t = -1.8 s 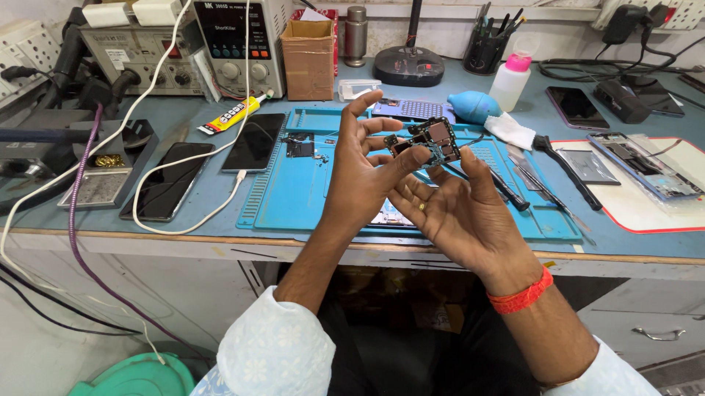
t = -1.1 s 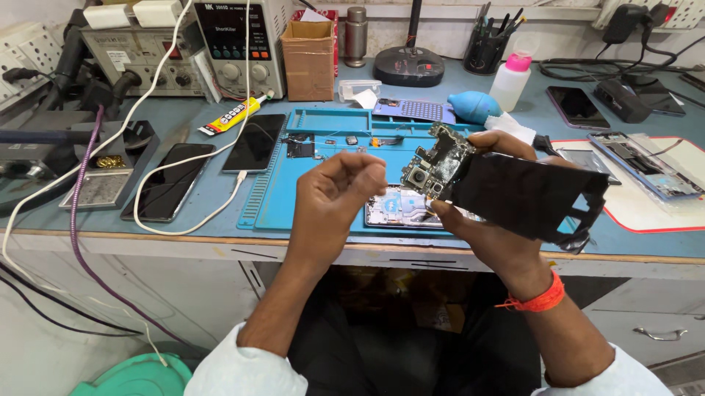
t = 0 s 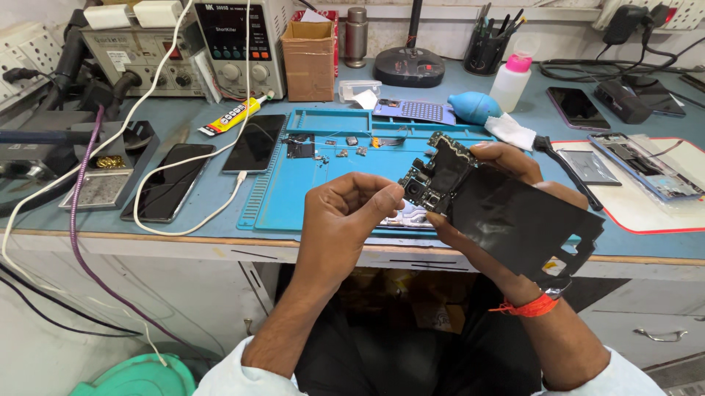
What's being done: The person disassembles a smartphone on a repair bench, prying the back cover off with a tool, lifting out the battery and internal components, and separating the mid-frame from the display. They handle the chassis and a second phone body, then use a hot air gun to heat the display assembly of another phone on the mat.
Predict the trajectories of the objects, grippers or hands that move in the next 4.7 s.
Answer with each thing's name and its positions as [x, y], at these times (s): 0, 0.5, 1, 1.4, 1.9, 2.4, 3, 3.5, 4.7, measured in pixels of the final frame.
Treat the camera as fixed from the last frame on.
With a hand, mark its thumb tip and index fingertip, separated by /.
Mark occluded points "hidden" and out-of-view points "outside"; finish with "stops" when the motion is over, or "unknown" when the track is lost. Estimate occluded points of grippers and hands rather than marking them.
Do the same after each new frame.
phone motherboard with black flap: [441, 176] [439, 178] [479, 172] [483, 176] [496, 144] [388, 124] [353, 131] [347, 136] [344, 135]
open phone chassis with silver interior: [412, 217] [412, 217] [412, 217] [412, 217] [412, 217] [412, 217] [412, 217] [412, 217] [415, 177]
left hand: [396, 191]/[398, 191] [387, 188]/[396, 192] [391, 197]/[388, 178] [390, 196]/[385, 177] [342, 170]/[348, 172] [370, 158]/[359, 85] [350, 159]/[362, 107] [342, 162]/[353, 112] [370, 212]/[372, 208]
right hand: [428, 213]/[484, 150] [431, 218]/[475, 160] [524, 194]/[477, 167] [526, 191]/[444, 182] [539, 162]/[490, 133] [396, 144]/[423, 90] [365, 150]/[384, 105] [422, 160]/[422, 121] [465, 177]/[468, 173]

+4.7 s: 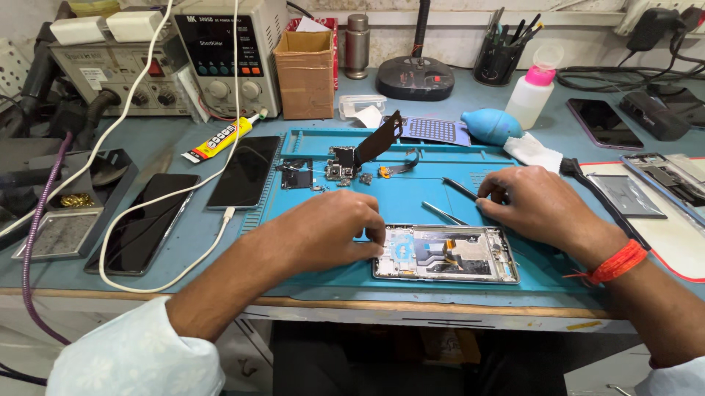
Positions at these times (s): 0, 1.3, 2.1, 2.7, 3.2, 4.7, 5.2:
open phone chassis with silver interior: [444, 254] [434, 260] [434, 265] [434, 263] [460, 250] [400, 237] [401, 238]
left hand: [377, 251]/[378, 245] [379, 256]/[367, 248] [373, 251]/[359, 252] [362, 234]/[355, 232] [315, 216]/[307, 212] [206, 305]/[219, 310] [131, 347]/[142, 347]
right hand: [481, 204]/[484, 198] [456, 310]/[429, 225] [457, 307]/[432, 230] [455, 306]/[433, 230] [474, 288]/[462, 220] [416, 273]/[404, 207] [415, 273]/[410, 205]

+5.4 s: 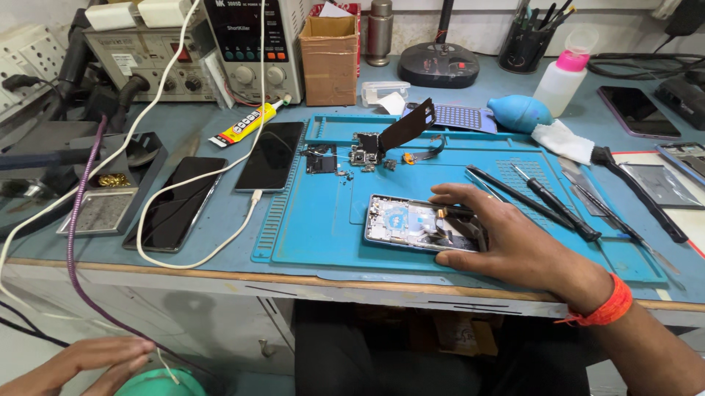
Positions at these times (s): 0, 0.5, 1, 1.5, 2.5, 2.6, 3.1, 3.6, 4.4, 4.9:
blue-framed phone display assembly: [687, 164] [687, 164] [687, 164] [687, 164] outside outside [469, 258] [424, 267] [415, 245] [408, 248]
left hand: [139, 377]/[159, 345] [122, 348]/[112, 339] [228, 341]/[215, 337] [410, 255]/[397, 182] [410, 262]/[398, 192] [415, 253]/[397, 189] [387, 204]/[481, 231] [399, 231]/[465, 269] [376, 239]/[444, 228] [373, 232]/[442, 222]
right hand: [440, 261]/[432, 189] [439, 262]/[431, 189] [438, 259]/[429, 191] [445, 244]/[442, 184] outside outside [503, 308]/[530, 194] [486, 310]/[483, 195] [502, 254]/[504, 203] [502, 255]/[503, 206]

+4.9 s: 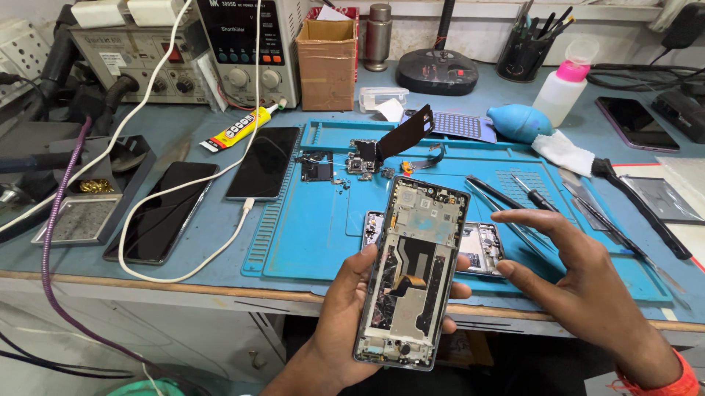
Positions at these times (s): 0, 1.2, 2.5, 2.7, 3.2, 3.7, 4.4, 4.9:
blue-framed phone display assembly: [412, 275] [382, 277] [391, 282] [396, 283] [417, 299] [441, 306] [487, 300] [490, 303]
left hand: [370, 244]/[441, 235] [337, 261]/[409, 233] [351, 256]/[419, 227] [349, 259]/[416, 228] [363, 265]/[441, 236] [392, 276]/[440, 241] [477, 367]/[464, 275] [476, 372]/[462, 276]
right hand: [502, 269]/[503, 218] [402, 348]/[380, 332] [503, 261]/[519, 212] [494, 259]/[505, 211] [494, 257]/[503, 215] [509, 254]/[522, 211] [502, 269]/[518, 243] [512, 272]/[522, 246]

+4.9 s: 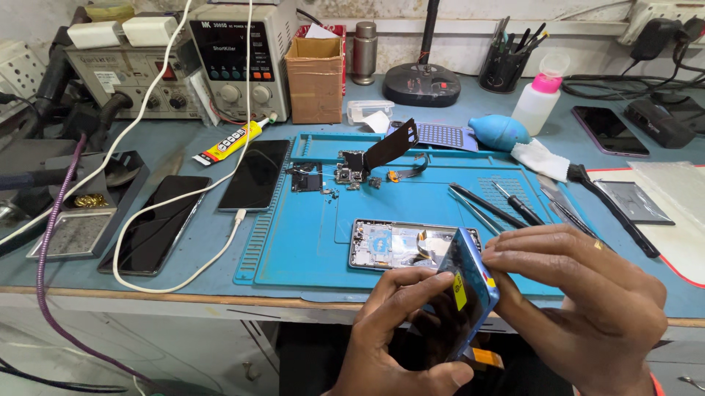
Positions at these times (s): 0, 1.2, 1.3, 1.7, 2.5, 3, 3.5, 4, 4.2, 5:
blue-framed phone display assembly: [463, 299] [470, 340] [467, 338] [447, 321] [446, 321] [447, 322] [444, 320] [444, 321] [443, 312] [363, 219]
left hand: [461, 371]/[447, 279] [448, 388]/[452, 328] [450, 393]/[452, 328] [463, 386]/[439, 313] [466, 385]/[441, 307] [463, 385]/[440, 313] [462, 382]/[437, 311] [460, 379]/[435, 302] [457, 365]/[421, 285] [341, 203]/[311, 180]
right hand: [491, 272]/[498, 247] outside/[527, 382] outside/[532, 381] [543, 395]/[538, 357] [518, 386]/[553, 363] [533, 395]/[542, 363] [521, 395]/[523, 361] outside/[523, 377] [489, 345]/[517, 310] [425, 290]/[431, 229]

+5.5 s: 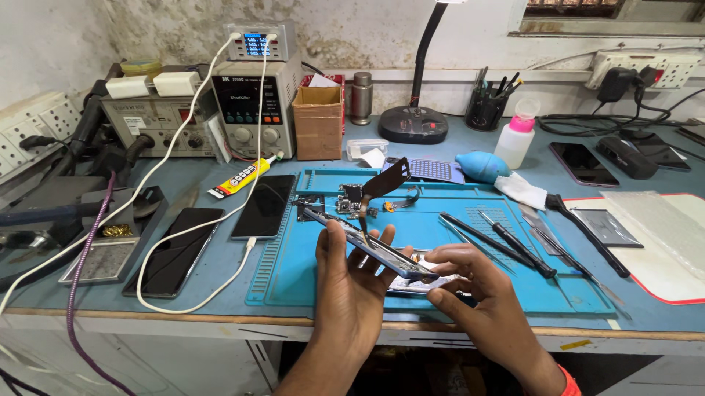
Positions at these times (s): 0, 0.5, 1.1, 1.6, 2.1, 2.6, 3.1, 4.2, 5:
blue-framed phone display assembly: [368, 242] [373, 244] [443, 254] [458, 282] [463, 296] [456, 297] [447, 290] [451, 300] [431, 247]
left hand: [329, 226]/[342, 221] [342, 227]/[347, 203] [450, 318]/[411, 212] [462, 347]/[442, 234] [465, 354]/[451, 244] [472, 363]/[451, 260] [473, 370]/[452, 267] [469, 367]/[425, 266] [448, 324]/[400, 204]
right hand: [428, 296]/[432, 261] [430, 297]/[430, 251] [425, 330]/[435, 243] [426, 322]/[432, 244] [427, 330]/[433, 261] [425, 312]/[422, 252] [417, 332]/[419, 253] [419, 326]/[429, 243] [431, 334]/[421, 273]

